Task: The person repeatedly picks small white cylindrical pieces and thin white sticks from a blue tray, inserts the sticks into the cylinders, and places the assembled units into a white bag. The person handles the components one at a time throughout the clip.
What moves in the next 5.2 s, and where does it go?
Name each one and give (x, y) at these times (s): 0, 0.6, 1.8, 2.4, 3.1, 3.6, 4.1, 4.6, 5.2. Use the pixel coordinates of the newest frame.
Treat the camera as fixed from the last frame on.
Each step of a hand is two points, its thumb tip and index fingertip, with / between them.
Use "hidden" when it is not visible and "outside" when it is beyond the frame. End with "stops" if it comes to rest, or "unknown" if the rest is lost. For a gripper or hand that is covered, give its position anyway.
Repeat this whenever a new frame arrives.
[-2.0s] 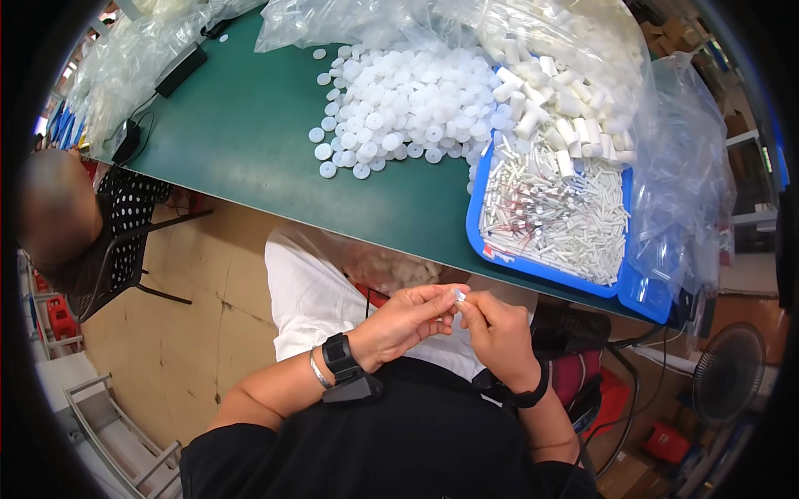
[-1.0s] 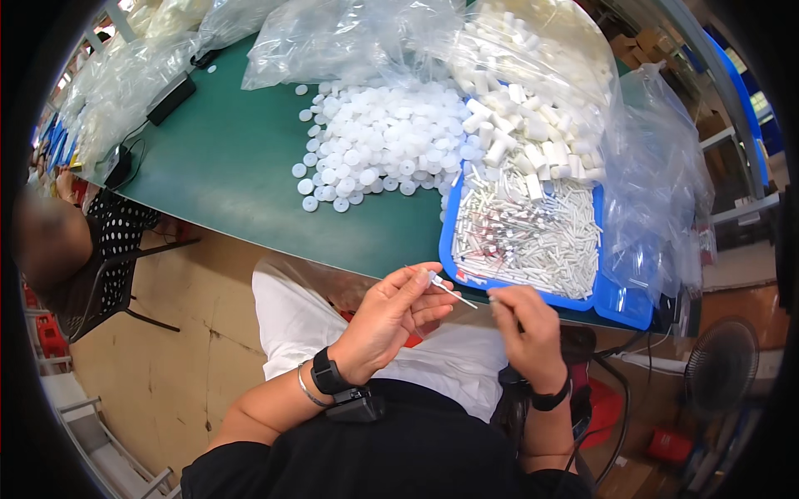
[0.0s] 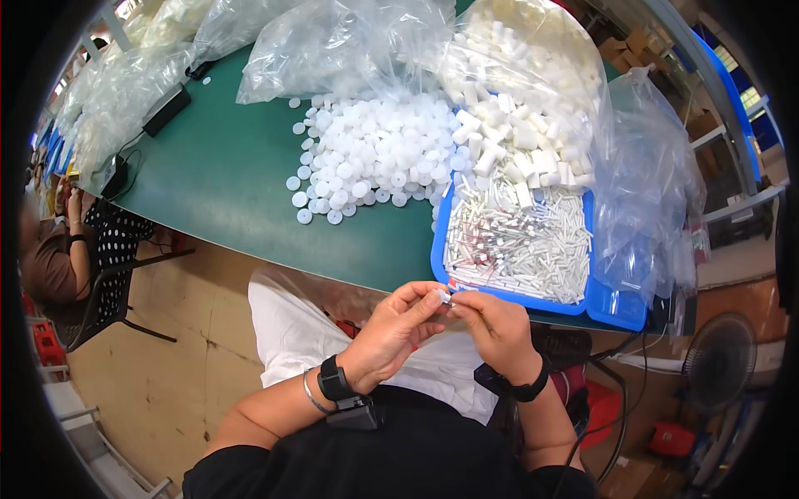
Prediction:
translucent white disc: (441, 294) (438, 299) (442, 301) (447, 309) (436, 322) (425, 312) (429, 333) (421, 328) hidden
thin white wired stick: (449, 301) (448, 305) (458, 323) hidden hidden hidden hidden hidden hidden
white plastic cylinder: (523, 195) (523, 195) (469, 310) (454, 321) (453, 339) (447, 320) (443, 336) (435, 331) (419, 330)
left hand: (432, 294)/(444, 290) (427, 299)/(442, 292) (429, 293)/(448, 295) (439, 312)/(452, 298) (451, 322)/(458, 324) (441, 304)/(451, 310) (457, 349)/(471, 316) (425, 311)/(455, 301) (401, 307)/(437, 306)
right hand: (460, 309)/(459, 298) (455, 316)/(455, 316) (471, 320)/(480, 311) (464, 321)/(464, 319) (611, 303)/(622, 298) (473, 345)/(478, 322) (446, 347)/(446, 326) (429, 340)/(439, 319) (413, 339)/(420, 319)

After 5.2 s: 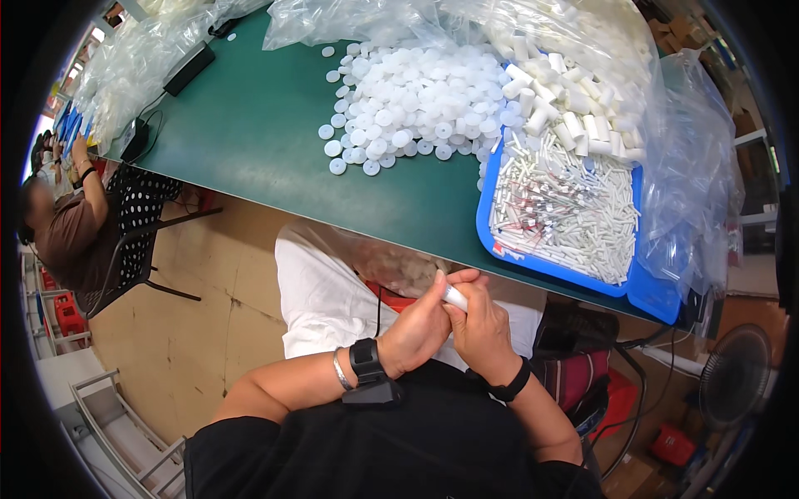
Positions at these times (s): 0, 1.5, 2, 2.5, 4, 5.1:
left hand: (439, 270)/(477, 272) (380, 262)/(390, 265) (382, 234)/(393, 218) (412, 155)/(387, 103) (435, 203)/(430, 186) (429, 266)/(451, 263)
right hand: (448, 305)/(458, 285) (404, 324)/(396, 318) (458, 321)/(457, 299) (478, 294)/(477, 272) (551, 208)/(550, 199) (491, 298)/(495, 293)

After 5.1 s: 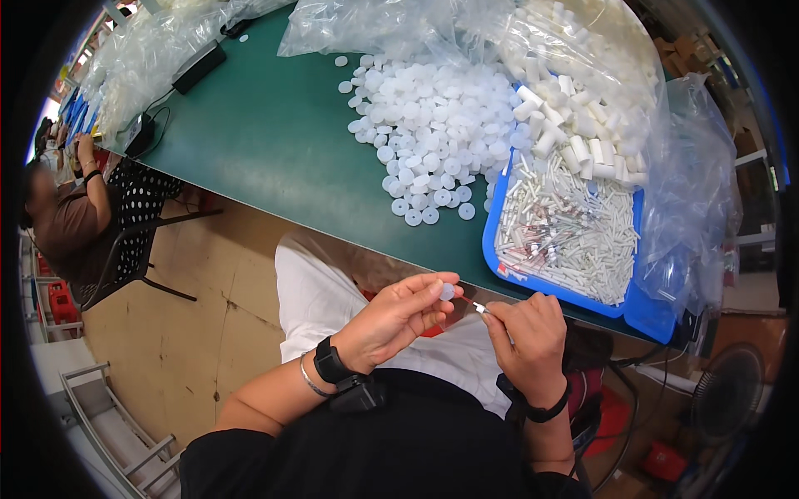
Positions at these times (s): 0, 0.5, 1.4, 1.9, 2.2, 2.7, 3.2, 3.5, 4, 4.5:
translucent white disc: (447, 292) (451, 294) (460, 289) (459, 287) (461, 275) (479, 292) (471, 242) (461, 251) (472, 255) (480, 292)
thin white wired stick: (481, 308) (478, 308) (478, 309) (481, 304) (484, 294) (485, 300) (486, 269) (475, 276) (484, 284) (482, 321)
white plastic cylinder: hidden hidden hidden hidden hidden hidden (579, 147) (570, 146) (590, 156) (502, 309)
left hand: (433, 283)/(455, 280) (442, 286)/(459, 282) (450, 279)/(469, 281) (452, 278)/(468, 276) (452, 271)/(469, 265) (474, 290)/(488, 274) (460, 229)/(485, 236) (451, 236)/(477, 245) (455, 241)/(484, 248) (471, 283)/(490, 290)
right hand: (493, 316)/(497, 311) (488, 315)/(494, 310) (568, 275)/(572, 267) (563, 279)/(566, 270) (514, 314)/(517, 307) (495, 305)/(486, 305) (582, 165)/(585, 150) (573, 162)/(579, 150) (583, 163)/(584, 159) (510, 310)/(504, 300)

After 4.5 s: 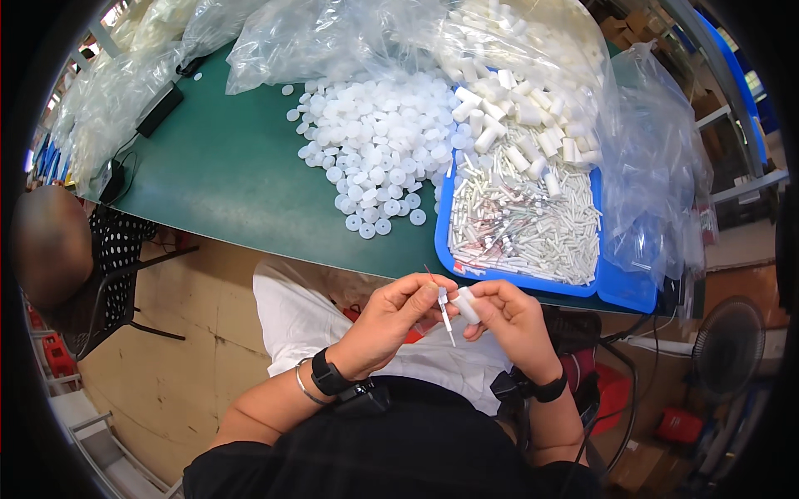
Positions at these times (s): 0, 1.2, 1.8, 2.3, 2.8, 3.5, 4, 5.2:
translucent white disc: (441, 292) (432, 307) (417, 296) (413, 297) (427, 318) (423, 306) hidden hidden
white plastic cylinder: (466, 306) (455, 318) (443, 300) (434, 297) (442, 319) (434, 309) (425, 312) hidden
left hand: (429, 285)/(451, 289) (453, 303)/(463, 309) (437, 287)/(445, 293) (439, 294)/(444, 287) (457, 330)/(473, 286) (418, 283)/(452, 272) (407, 289)/(446, 285) (357, 283)/(371, 282)
right hand: (474, 306)/(467, 297) (623, 254)/(629, 246) (465, 329)/(470, 303) (459, 320)/(462, 298) (445, 332)/(443, 307) (429, 320)/(433, 300) (423, 323)/(424, 308) (387, 341)/(373, 334)

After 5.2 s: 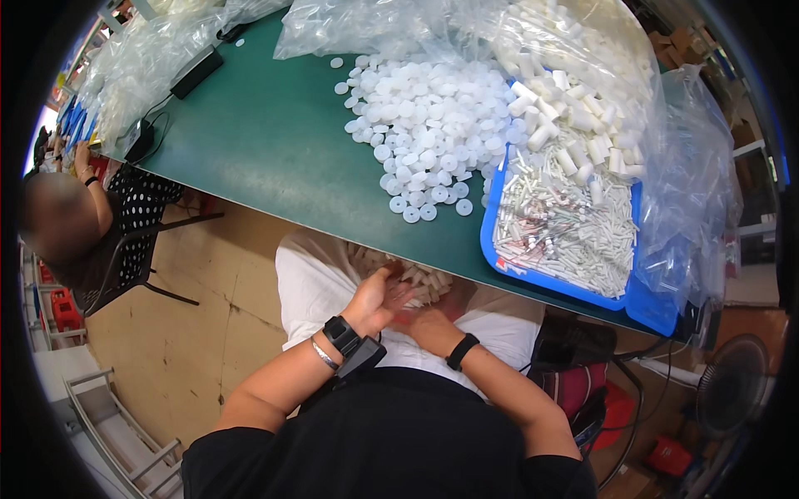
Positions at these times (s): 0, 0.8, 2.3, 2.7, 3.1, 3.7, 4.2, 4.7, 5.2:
translucent white disc: hidden (427, 211) (457, 278) (459, 282) (474, 292) (465, 279) (466, 273) (466, 259) (485, 276)
thin white wired stick: hidden hidden (484, 304) (488, 300) (480, 297) (483, 301) (486, 295) (491, 279) (496, 285)
left hand: (386, 267)/(400, 268) (424, 241)/(428, 226) (445, 263)/(468, 264) (450, 271)/(471, 268) (464, 288)/(486, 289) (451, 269)/(472, 269) (455, 266)/(475, 264) (454, 253)/(473, 250) (478, 279)/(493, 266)
right hand: (409, 329)/(394, 321) (560, 248)/(555, 233) (488, 312)/(494, 312) (495, 309)/(493, 315) (483, 305)/(487, 309) (572, 262)/(576, 256) (566, 252)/(570, 249) (531, 297)/(535, 290) (509, 297)/(506, 291)

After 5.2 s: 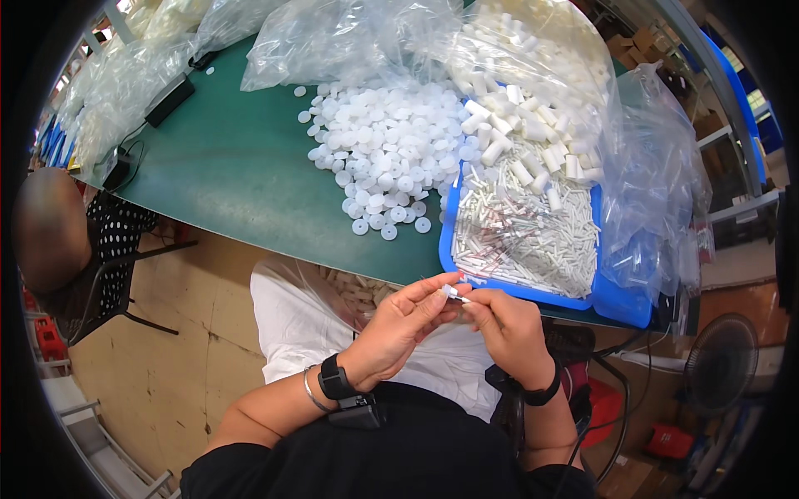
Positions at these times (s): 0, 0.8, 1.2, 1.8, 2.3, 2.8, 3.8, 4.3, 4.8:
translucent white disc: (447, 289) (442, 293) (450, 296) (450, 308) (438, 313) (430, 319) (415, 304) (427, 324) (427, 319)
thin white wired stick: (458, 297) (458, 314) (463, 324) hidden hidden hidden hidden hidden hidden
white plastic cylinder: (554, 200) (563, 197) (484, 305) (462, 318) (450, 330) (449, 331) (438, 308) (441, 326) (445, 320)
left hand: (439, 292)/(455, 279) (433, 284)/(453, 285) (440, 290)/(464, 291) (450, 312)/(460, 295) (449, 322)/(456, 314) (445, 317)/(454, 324) (435, 299)/(443, 298) (453, 332)/(469, 300) (430, 298)/(462, 288)
right hand: (472, 307)/(469, 302) (561, 200)/(567, 193) (486, 318)/(489, 297) (466, 330)/(476, 317) (587, 292)/(589, 286) (630, 268)/(628, 260) (461, 330)/(468, 311) (445, 334)/(449, 319) (437, 327)/(447, 306)

